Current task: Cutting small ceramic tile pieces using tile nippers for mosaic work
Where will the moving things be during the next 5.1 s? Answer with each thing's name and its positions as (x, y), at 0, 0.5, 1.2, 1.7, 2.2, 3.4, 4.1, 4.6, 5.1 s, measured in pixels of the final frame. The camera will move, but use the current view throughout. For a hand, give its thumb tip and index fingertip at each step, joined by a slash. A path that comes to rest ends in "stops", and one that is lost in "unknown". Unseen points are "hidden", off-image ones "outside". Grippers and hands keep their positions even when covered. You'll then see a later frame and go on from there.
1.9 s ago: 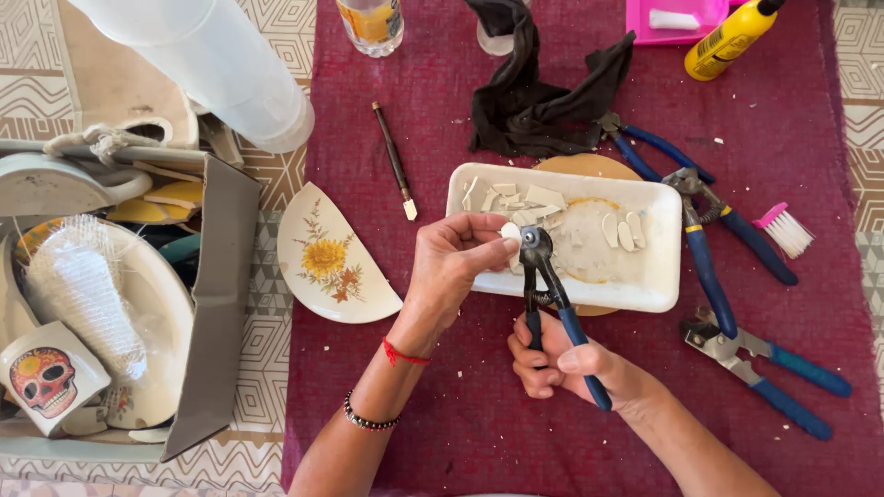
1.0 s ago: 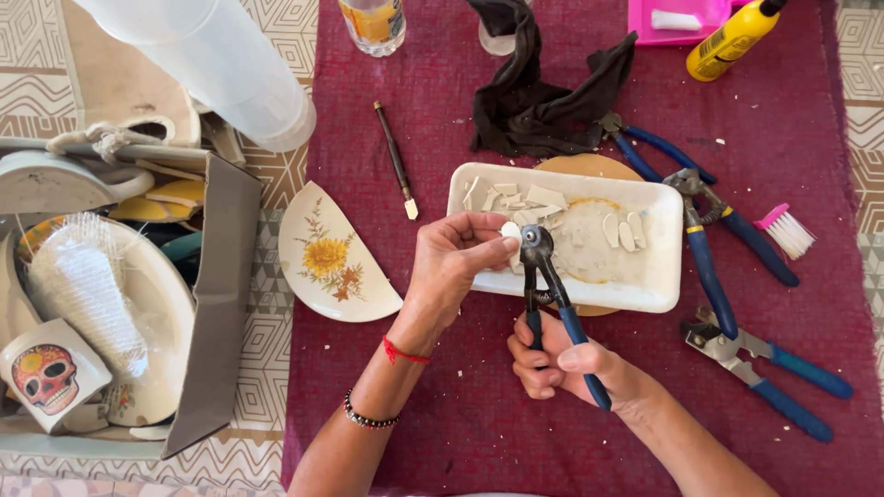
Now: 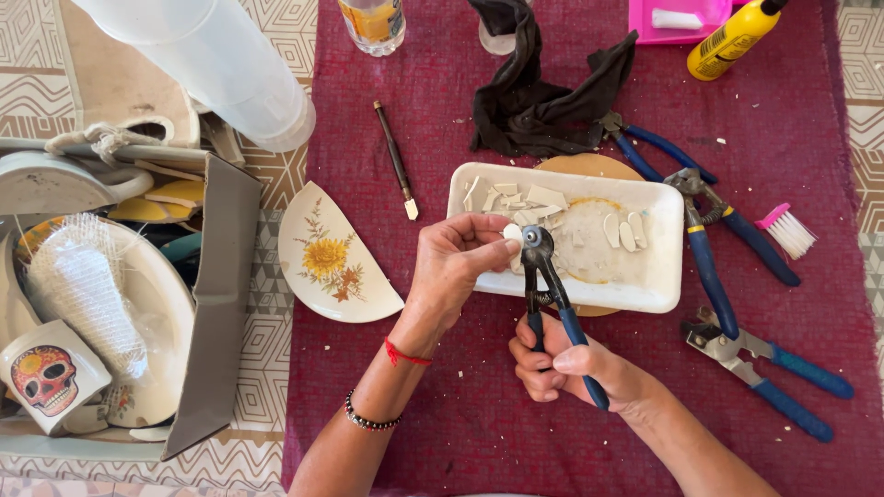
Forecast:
left hand: (516, 244)/(511, 227) (515, 242)/(508, 226) (513, 238)/(505, 224) (513, 239)/(506, 223) (512, 240)/(505, 223) (511, 244)/(506, 228) (505, 244)/(502, 230) (510, 242)/(509, 217) (511, 244)/(504, 195)
right hand: (553, 365)/(537, 348) (549, 364)/(535, 348) (548, 368)/(528, 347) (540, 365)/(529, 348) (555, 363)/(531, 350) (558, 362)/(533, 351) (542, 360)/(542, 348) (549, 353)/(542, 345) (570, 342)/(545, 334)

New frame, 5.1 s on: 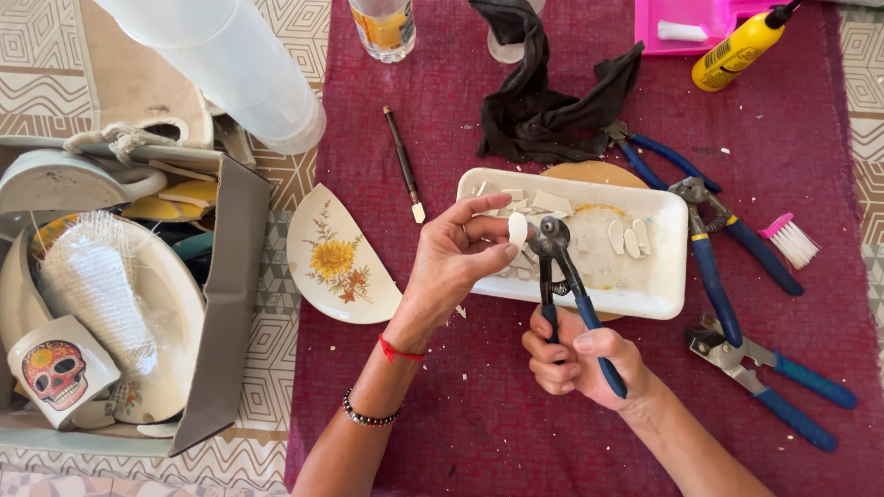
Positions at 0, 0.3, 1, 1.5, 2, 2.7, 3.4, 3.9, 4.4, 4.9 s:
black wheeled tile nippers with blue handles: (564, 286) (563, 286) (564, 286) (562, 289) (552, 298) stops
small white petal-shaped ceramic piece: (518, 231) (515, 228) (514, 229) (509, 226) (514, 241) (515, 246) stops
left hand: (517, 248)/(511, 200) (511, 237)/(510, 197) (505, 234)/(509, 221) (510, 244)/(509, 209) (514, 244)/(510, 230) stops
right hand: (576, 346)/(550, 338) (574, 344)/(550, 336) (575, 345)/(549, 337) (571, 351)/(545, 340) (556, 366)/(533, 347) (552, 369)/(534, 347) (550, 374)/(535, 351) (536, 364)/(537, 351) (554, 370)/(536, 351) (550, 374)/(533, 350)

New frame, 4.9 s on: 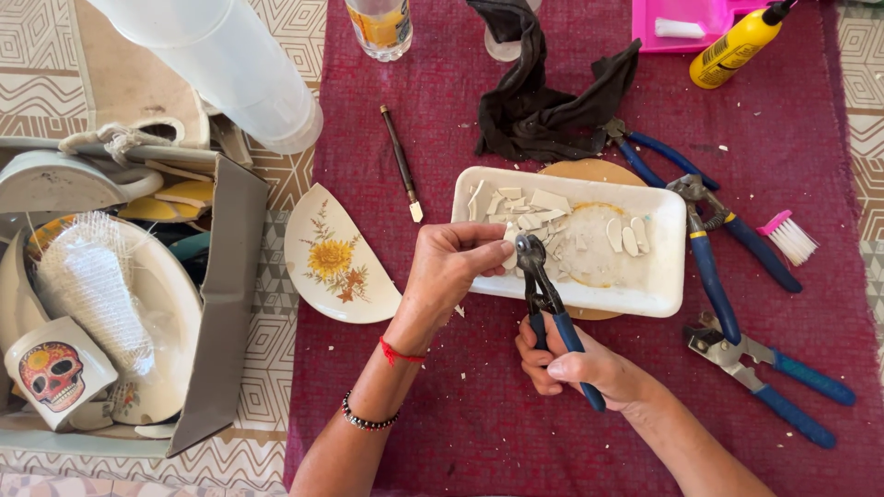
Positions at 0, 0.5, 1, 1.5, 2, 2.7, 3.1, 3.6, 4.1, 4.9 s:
black wheeled tile nippers with blue handles: (547, 298) (544, 299) (546, 301) (548, 299) (546, 301) (544, 298) (546, 298) (544, 298) (545, 296) (562, 284)
left hand: (511, 246)/(509, 232) (511, 247)/(509, 235) (514, 248)/(511, 237) (513, 249)/(512, 234) (514, 250)/(512, 236) (511, 249)/(511, 234) (513, 251)/(513, 236) (512, 253)/(513, 238) (511, 251)/(513, 236) (506, 238)/(500, 186)
right hand: (548, 372)/(531, 348) (546, 374)/(530, 350) (550, 376)/(532, 352) (554, 373)/(538, 352) (552, 372)/(527, 351) (540, 363)/(536, 351) (552, 362)/(535, 351) (551, 365)/(532, 350) (540, 360)/(536, 349) (567, 350)/(548, 337)

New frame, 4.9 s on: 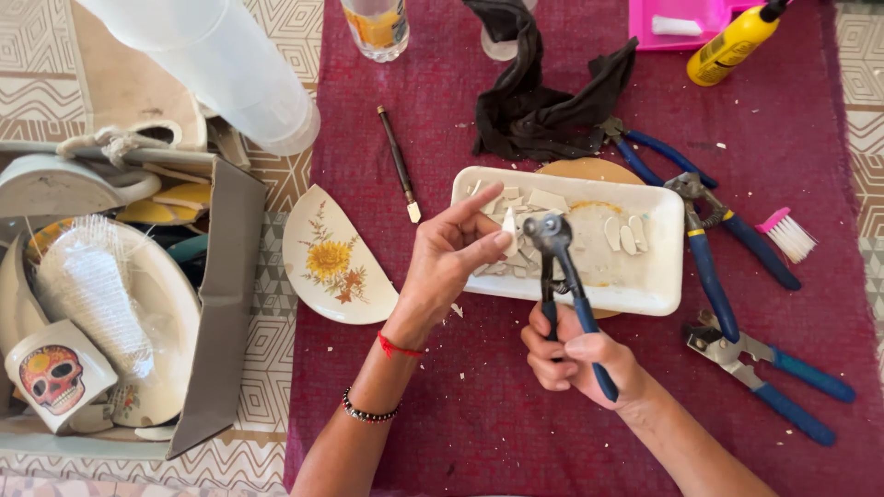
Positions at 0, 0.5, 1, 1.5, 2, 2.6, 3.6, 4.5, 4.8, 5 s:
black wheeled tile nippers with blue handles: (562, 283) (569, 281) (569, 283) (569, 281) (584, 292) (554, 298) (543, 308) (535, 314) stops
small white petal-shaped ceramic piece: (510, 231) (519, 227) (514, 227) (518, 224) (497, 226) (492, 237) (499, 242) stops
left hand: (506, 237)/(501, 185) (518, 243)/(517, 204) (508, 224)/(513, 225) (511, 230)/(491, 193) (504, 232)/(492, 209) (500, 244)/(497, 218) (504, 251)/(495, 256) (500, 252)/(493, 243) stops
right hand: (566, 349)/(548, 336) (572, 346)/(551, 333) (571, 348)/(550, 333) (572, 348)/(548, 332) (568, 372)/(537, 328) (555, 353)/(532, 341) (546, 369)/(519, 354) (543, 379)/(519, 360) (540, 377)/(522, 359) (537, 375)/(523, 359)

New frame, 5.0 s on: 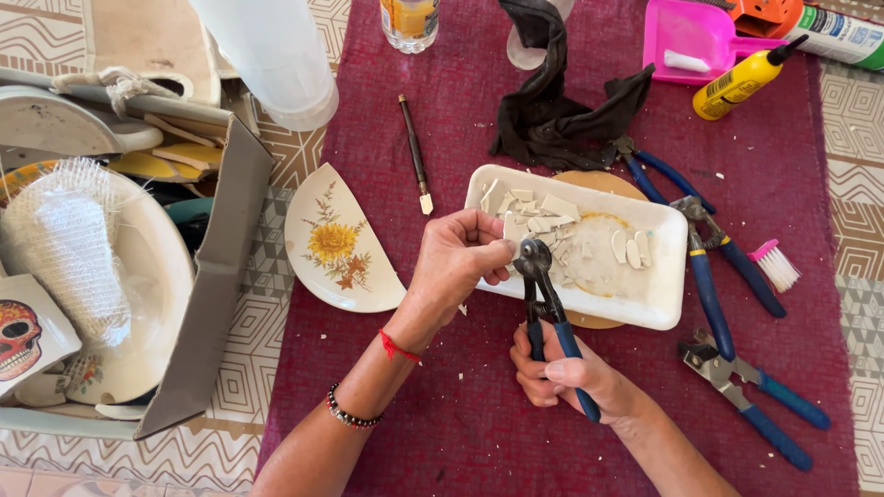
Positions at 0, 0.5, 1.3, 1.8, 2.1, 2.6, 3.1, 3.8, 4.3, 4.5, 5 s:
left hand: (512, 250)/(505, 239) (513, 252)/(508, 243) (510, 258)/(510, 243) (510, 259)/(511, 244) (508, 257)/(511, 245) (510, 262)/(513, 248) (512, 262)/(513, 248) (510, 260)/(512, 248) (508, 260)/(512, 248) (511, 262)/(517, 251) (516, 261)/(520, 250)

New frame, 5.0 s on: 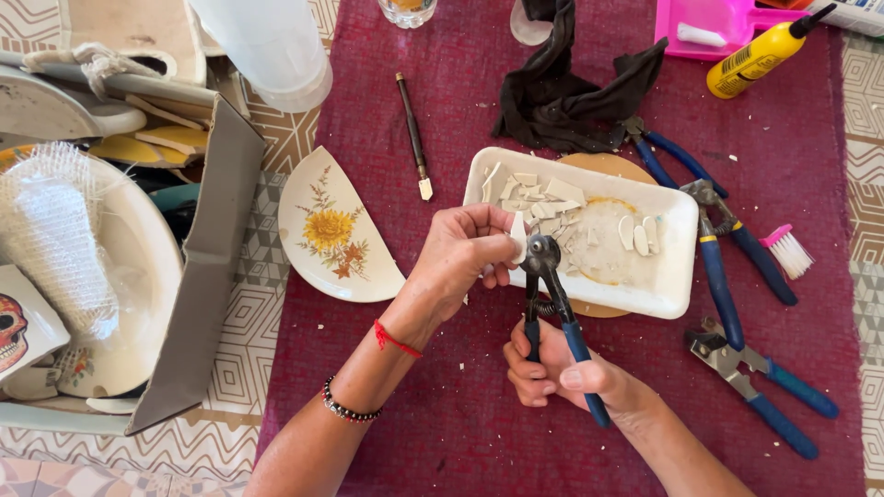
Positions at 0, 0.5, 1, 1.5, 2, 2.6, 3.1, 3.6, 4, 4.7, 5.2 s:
right hand: (561, 377)/(531, 357) (545, 371)/(535, 354) (558, 372)/(532, 356) (549, 370)/(535, 354) (535, 366)/(533, 354) (555, 373)/(534, 357) (564, 376)/(530, 358) (549, 376)/(535, 358) (540, 368)/(538, 356) (562, 374)/(533, 362) (543, 366)/(537, 357)

